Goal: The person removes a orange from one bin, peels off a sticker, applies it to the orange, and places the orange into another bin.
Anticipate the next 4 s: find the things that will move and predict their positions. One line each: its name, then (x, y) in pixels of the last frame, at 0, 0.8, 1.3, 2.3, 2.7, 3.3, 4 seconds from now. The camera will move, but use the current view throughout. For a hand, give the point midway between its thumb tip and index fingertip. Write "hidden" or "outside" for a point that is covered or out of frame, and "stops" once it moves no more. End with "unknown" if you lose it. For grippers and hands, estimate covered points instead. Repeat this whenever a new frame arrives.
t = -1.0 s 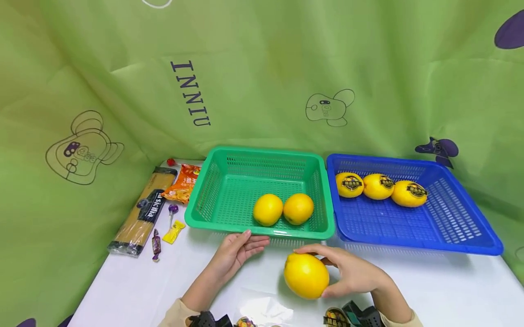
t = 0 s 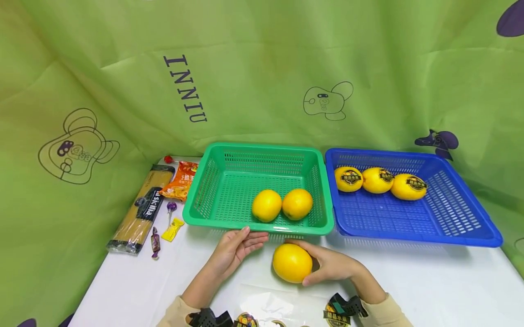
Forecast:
round black and gold sticker: (336, 315) (336, 315) (336, 315) (336, 315) (337, 298) (336, 293) (331, 300)
left hand: (255, 232) (263, 243) (297, 310) (324, 304) (324, 303) (325, 302) (319, 302)
right hand: (294, 261) (301, 261) (342, 279) (344, 292) (340, 296) (341, 293) (338, 297)

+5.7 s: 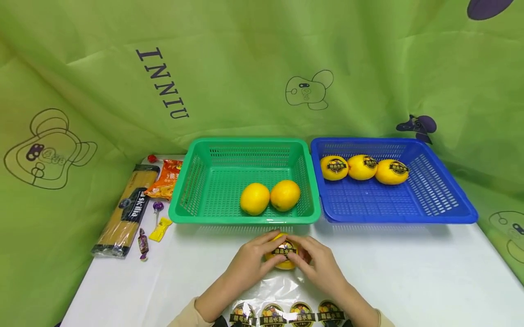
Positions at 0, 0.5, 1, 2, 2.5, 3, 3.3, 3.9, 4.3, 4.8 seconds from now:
large oval yellow orange: (284, 252) (283, 250) (283, 251) (287, 257) (353, 223) (415, 163) (415, 168) (407, 187) (407, 195) (406, 200)
round black and gold sticker: (285, 251) (283, 249) (284, 249) (288, 257) (353, 219) (415, 156) (415, 161) (408, 180) (410, 187) (409, 193)
left hand: (286, 249) (285, 247) (283, 248) (289, 259) (355, 225) (416, 161) (418, 164) (409, 181) (413, 188) (410, 192)
right hand: (288, 247) (288, 251) (285, 252) (393, 228) (416, 227) stops

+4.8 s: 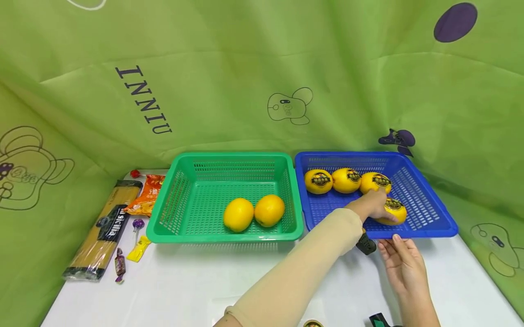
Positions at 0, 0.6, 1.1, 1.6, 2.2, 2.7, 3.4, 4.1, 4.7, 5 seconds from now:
yellow orange: (238, 214) (238, 214) (238, 214) (238, 214) (238, 214) (238, 214) (238, 214) (237, 217) (238, 198) (261, 204)
left hand: (393, 204) (391, 210) (388, 202) (372, 203) (306, 279) (251, 246) stops
right hand: (397, 239) (397, 238) (397, 237) (398, 240) (372, 251) (350, 232) (240, 188) (235, 214) (238, 195) (263, 200)

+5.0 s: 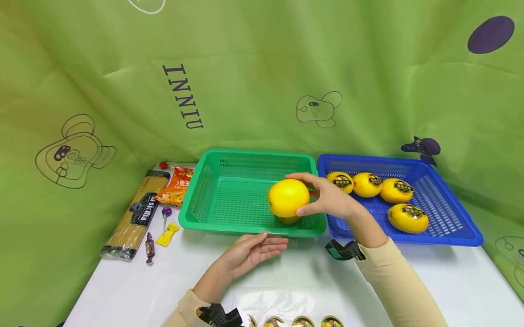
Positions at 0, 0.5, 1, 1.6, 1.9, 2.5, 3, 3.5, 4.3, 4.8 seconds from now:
yellow orange: (288, 198) (324, 255) (297, 266) (292, 264) (291, 262) (288, 260) stops
round black and gold sticker: hidden (246, 324) (246, 324) (246, 324) (246, 324) (246, 324) (246, 324) (246, 324) (246, 324) (249, 314)
left hand: (274, 238) (273, 236) (273, 235) (273, 235) (268, 239) (253, 305) (252, 319) (250, 316) (245, 316) (247, 312)
right hand: (290, 195) (328, 253) (299, 265) (295, 263) (296, 262) (296, 263) (308, 260) (256, 318) stops

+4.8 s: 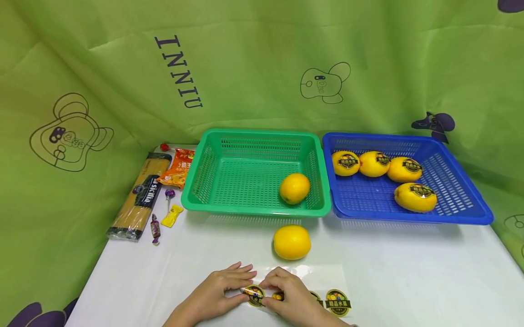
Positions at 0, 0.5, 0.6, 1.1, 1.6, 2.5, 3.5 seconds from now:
round black and gold sticker: (254, 294) (253, 303) (252, 304) (270, 278) (287, 265) (294, 242) (295, 243)
left hand: (252, 292) (252, 295) (252, 296) (250, 295) (278, 270) (282, 247) (295, 242)
right hand: (258, 297) (256, 304) (257, 306) (279, 280) (294, 265) (306, 243) (299, 243)

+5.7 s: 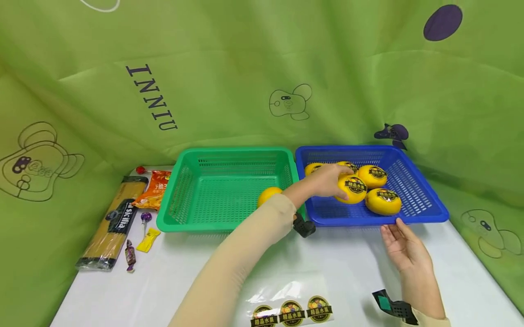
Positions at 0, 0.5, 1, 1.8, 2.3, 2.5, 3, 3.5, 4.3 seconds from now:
yellow orange: (350, 189) (346, 191) (362, 182) (354, 193) (351, 197) (347, 198) stops
round black and gold sticker: (355, 185) (352, 186) (369, 175) (361, 189) (355, 190) (350, 192) stops
left hand: (353, 185) (350, 187) (365, 179) (360, 189) (351, 192) (350, 192) (350, 193) (349, 193) (338, 185)

